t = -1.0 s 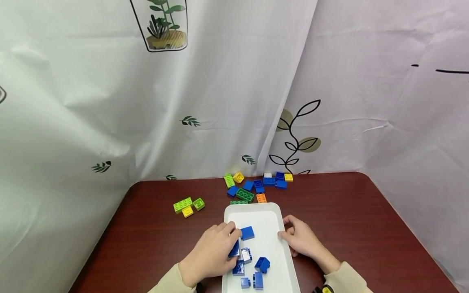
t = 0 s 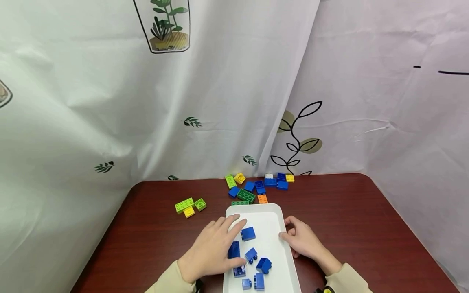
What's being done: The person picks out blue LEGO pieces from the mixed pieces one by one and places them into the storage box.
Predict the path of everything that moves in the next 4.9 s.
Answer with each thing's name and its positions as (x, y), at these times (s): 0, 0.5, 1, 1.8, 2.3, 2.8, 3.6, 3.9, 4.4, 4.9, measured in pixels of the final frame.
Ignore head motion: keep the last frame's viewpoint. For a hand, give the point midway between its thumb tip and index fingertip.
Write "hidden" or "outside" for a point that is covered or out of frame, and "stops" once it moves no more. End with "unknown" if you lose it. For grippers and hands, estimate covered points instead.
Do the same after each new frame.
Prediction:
square blue LEGO brick: (234, 192) (234, 192) (234, 192) (234, 192) (234, 194) (226, 198) (220, 202) (229, 208) (233, 222) (233, 226)
left hand: (243, 244) (241, 221) (235, 203) (232, 194) (231, 196) (225, 200) (222, 203) (231, 210) (235, 225) (235, 229)

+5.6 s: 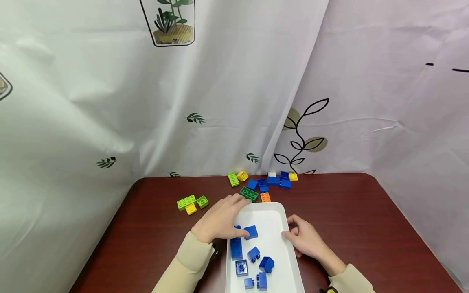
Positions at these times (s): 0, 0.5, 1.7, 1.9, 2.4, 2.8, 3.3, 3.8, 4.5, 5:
square blue LEGO brick: (253, 185) (253, 185) (255, 185) (255, 185) (252, 184) (246, 188) (249, 221) (253, 245) (258, 245) (258, 245)
left hand: (247, 220) (253, 202) (253, 187) (253, 187) (250, 184) (246, 189) (251, 224) (253, 250) (252, 245) (225, 232)

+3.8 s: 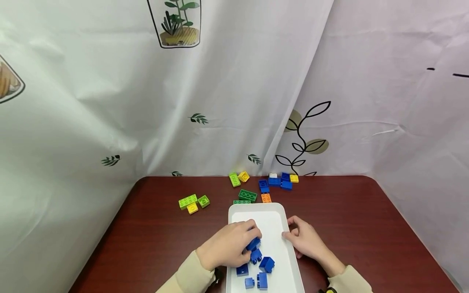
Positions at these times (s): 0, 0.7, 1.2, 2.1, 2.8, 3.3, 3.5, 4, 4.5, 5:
small blue LEGO brick: (287, 186) (287, 186) (287, 186) (287, 186) (285, 185) (283, 187) (284, 187) (289, 194) (289, 196) (273, 207)
left hand: (254, 249) (253, 244) (227, 231) (228, 246) stops
right hand: (282, 232) (282, 232) (282, 232) (288, 197) (285, 188) (286, 191) (287, 192) (291, 198) (290, 201) (274, 212)

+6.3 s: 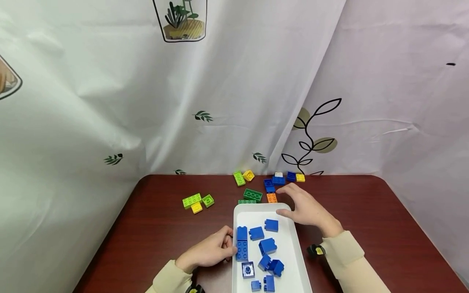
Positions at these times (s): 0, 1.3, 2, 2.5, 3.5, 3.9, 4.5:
square blue LEGO brick: (291, 177) (290, 179) (297, 184) (295, 198) (285, 243) (284, 255) (284, 255)
right hand: (275, 205) (288, 181) (294, 185) (290, 201) (278, 251) (271, 254) (274, 208)

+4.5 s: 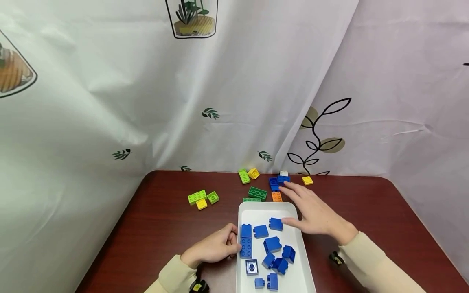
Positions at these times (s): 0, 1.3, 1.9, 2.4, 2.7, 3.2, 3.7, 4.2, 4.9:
long blue LEGO brick: (284, 179) (289, 184) (298, 193) (309, 205) (312, 211) (304, 240) (296, 277) (292, 289) (292, 289)
right hand: (279, 206) (287, 190) (298, 198) (308, 209) (312, 217) (304, 250) (291, 287) (283, 289) (269, 241)

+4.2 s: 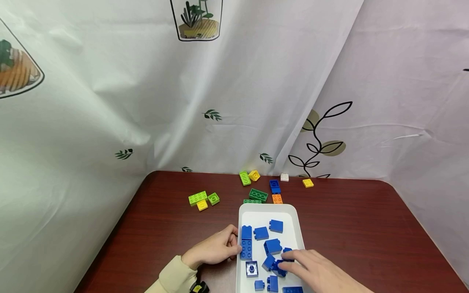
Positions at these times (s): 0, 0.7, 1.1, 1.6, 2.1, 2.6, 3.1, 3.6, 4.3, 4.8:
square blue LEGO brick: (275, 184) (275, 184) (275, 184) (275, 184) (274, 184) (291, 189) (301, 196) (295, 214) (290, 242) (290, 242)
right hand: (283, 290) (270, 242) (269, 211) (269, 193) (277, 190) (291, 196) (302, 202) (296, 223) (287, 243) (282, 228)

